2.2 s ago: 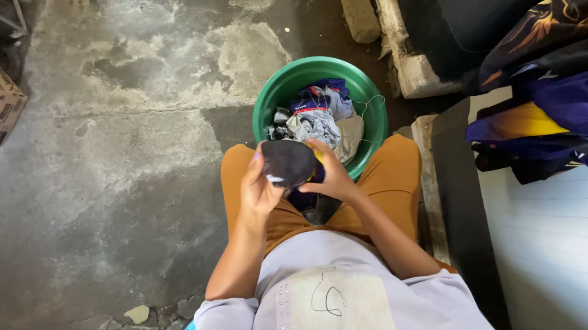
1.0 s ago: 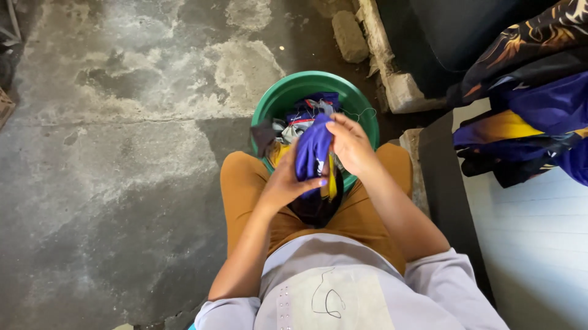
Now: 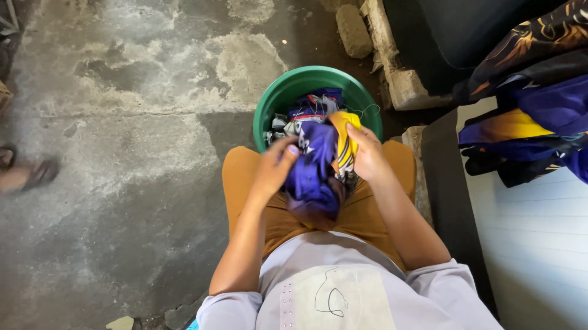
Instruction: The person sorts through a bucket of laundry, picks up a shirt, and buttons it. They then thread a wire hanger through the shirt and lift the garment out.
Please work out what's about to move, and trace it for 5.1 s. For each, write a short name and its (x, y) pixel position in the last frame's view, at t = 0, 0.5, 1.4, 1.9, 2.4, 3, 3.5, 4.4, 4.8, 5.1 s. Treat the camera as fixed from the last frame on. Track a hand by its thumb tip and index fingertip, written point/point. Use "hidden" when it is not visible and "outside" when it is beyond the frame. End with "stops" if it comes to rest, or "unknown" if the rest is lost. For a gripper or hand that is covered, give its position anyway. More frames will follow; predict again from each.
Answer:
purple, yellow and black shirt: (317, 169) (326, 131) (306, 167) (305, 175) (314, 170) (314, 171) (308, 175) (314, 174) (317, 170) (318, 167)
left hand: (299, 146)/(297, 133) (312, 156)/(295, 138) (300, 157)/(305, 149) (302, 152)/(299, 153) (322, 178)/(311, 169) (304, 160)/(302, 158) (322, 168)/(319, 167) (330, 174)/(331, 158) (326, 168)/(327, 156) (304, 167)/(302, 158)
right hand: (350, 124)/(338, 123) (378, 97)/(360, 89) (319, 172)/(320, 160) (323, 168)/(318, 169) (329, 166)/(325, 161) (331, 160)/(335, 150) (321, 189)/(318, 185) (333, 166)/(332, 162) (331, 162)/(334, 161) (349, 157)/(347, 151)

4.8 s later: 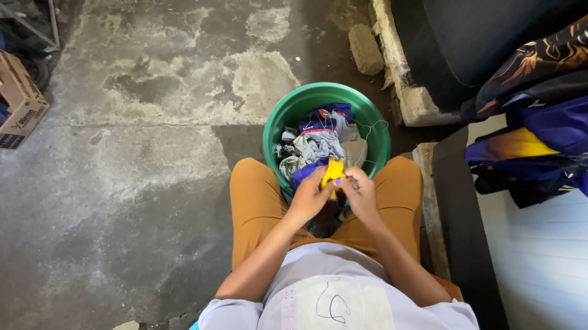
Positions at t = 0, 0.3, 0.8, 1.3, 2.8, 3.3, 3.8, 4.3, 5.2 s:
left hand: (334, 184)/(335, 172) (313, 182)/(311, 173) (306, 164)/(316, 160) (315, 170)/(322, 163) (329, 178)/(329, 180) (314, 170)/(316, 174) (331, 180)/(323, 165) (315, 181)/(311, 168) (323, 174)/(327, 170)
right hand: (340, 178)/(343, 177) (358, 173)/(356, 168) (341, 175)/(339, 175) (332, 186)/(332, 172) (334, 184)/(334, 178) (331, 189)/(332, 181) (338, 181)/(336, 175) (336, 184)/(335, 182) (334, 181)/(333, 177)

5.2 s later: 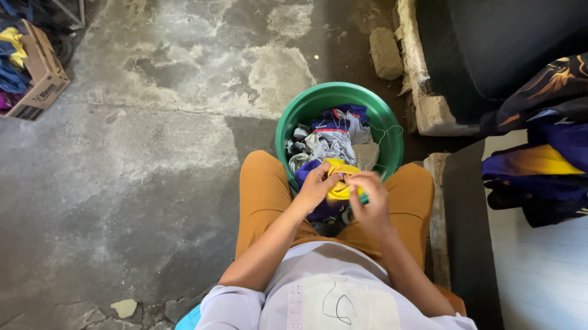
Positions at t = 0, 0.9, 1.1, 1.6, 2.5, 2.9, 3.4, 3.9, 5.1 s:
left hand: (339, 176)/(343, 172) (338, 171)/(330, 176) (346, 180)/(341, 180) (338, 171)/(340, 174) (338, 175)/(333, 173) (336, 169)/(332, 173) (334, 169)/(339, 167) (342, 175)/(346, 176) (333, 169)/(337, 169)
right hand: (353, 183)/(352, 178) (363, 184)/(366, 182) (366, 181)/(371, 179) (353, 184)/(356, 180) (370, 178)/(370, 174) (373, 178)/(370, 175) (367, 174)/(366, 171) (351, 190)/(354, 188) (372, 176)/(368, 181)

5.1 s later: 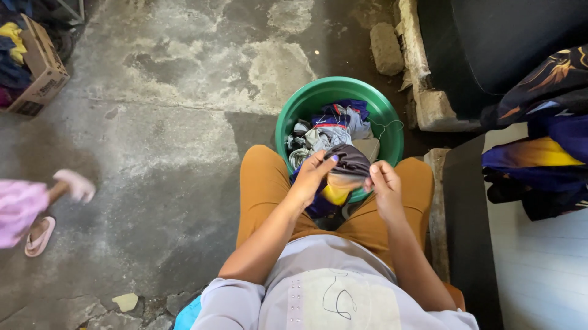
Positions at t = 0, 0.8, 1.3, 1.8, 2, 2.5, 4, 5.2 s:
purple, yellow and black shirt: (335, 181) (333, 189) (333, 194) (326, 194) (325, 193) (324, 196) (323, 188) (328, 183)
left hand: (333, 161)/(337, 161) (326, 168)/(321, 176) (334, 188)/(333, 187) (327, 181)/(332, 178) (325, 181)/(324, 174) (329, 186)/(329, 183) (312, 173)/(321, 170) (322, 170)/(322, 168)
right hand: (373, 169)/(368, 173) (360, 176)/(350, 167) (342, 186)/(341, 180) (336, 188)/(335, 184) (337, 185)/(341, 177) (333, 193)/(331, 190) (326, 205)/(329, 187) (331, 190)/(344, 168)

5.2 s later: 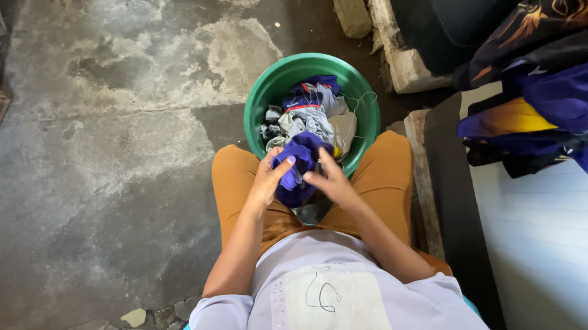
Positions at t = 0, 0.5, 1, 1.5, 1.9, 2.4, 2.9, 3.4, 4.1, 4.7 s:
purple, yellow and black shirt: (301, 170) (314, 173) (319, 168) (316, 169) (316, 168) (316, 169) (317, 162) (306, 168) (304, 172) (315, 172)
left hand: (291, 158)/(291, 155) (313, 187)/(307, 154) outside outside outside outside (303, 242)/(332, 216) (309, 181)/(297, 161) (311, 181)/(310, 173) (293, 183)/(289, 176)
right hand: (307, 176)/(318, 148) (336, 156)/(331, 149) (354, 148)/(349, 145) (351, 149)/(346, 146) (351, 150)/(346, 147) (351, 149)/(345, 147) (350, 148)/(344, 145) (318, 162)/(313, 161) (323, 163)/(317, 158) (345, 157)/(338, 151)

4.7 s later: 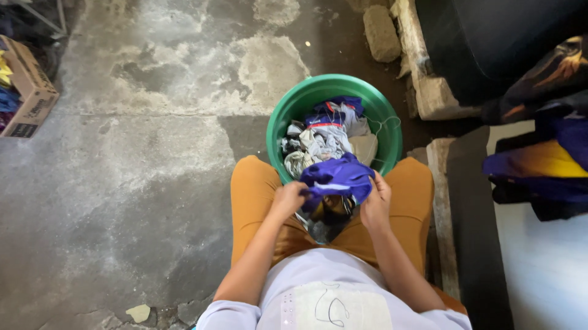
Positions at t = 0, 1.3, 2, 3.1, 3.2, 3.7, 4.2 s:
purple, yellow and black shirt: (334, 188) (324, 187) (311, 179) (322, 178) (320, 180) (308, 176) (326, 176)
wire hanger: (370, 132) (370, 132) (370, 132) (360, 116) (369, 132) (371, 153) (372, 175)
left hand: (310, 196)/(306, 189) (319, 195)/(326, 197) (282, 173)/(283, 166) (305, 158)/(308, 149) (303, 160)/(306, 151) (295, 166)/(298, 152) (295, 172)/(285, 152)
right hand: (367, 176)/(360, 170) (334, 187)/(328, 181) (356, 147)/(367, 144) (385, 155)/(393, 140) (400, 154)/(407, 142) (324, 189)/(325, 173) (386, 167)/(386, 164)

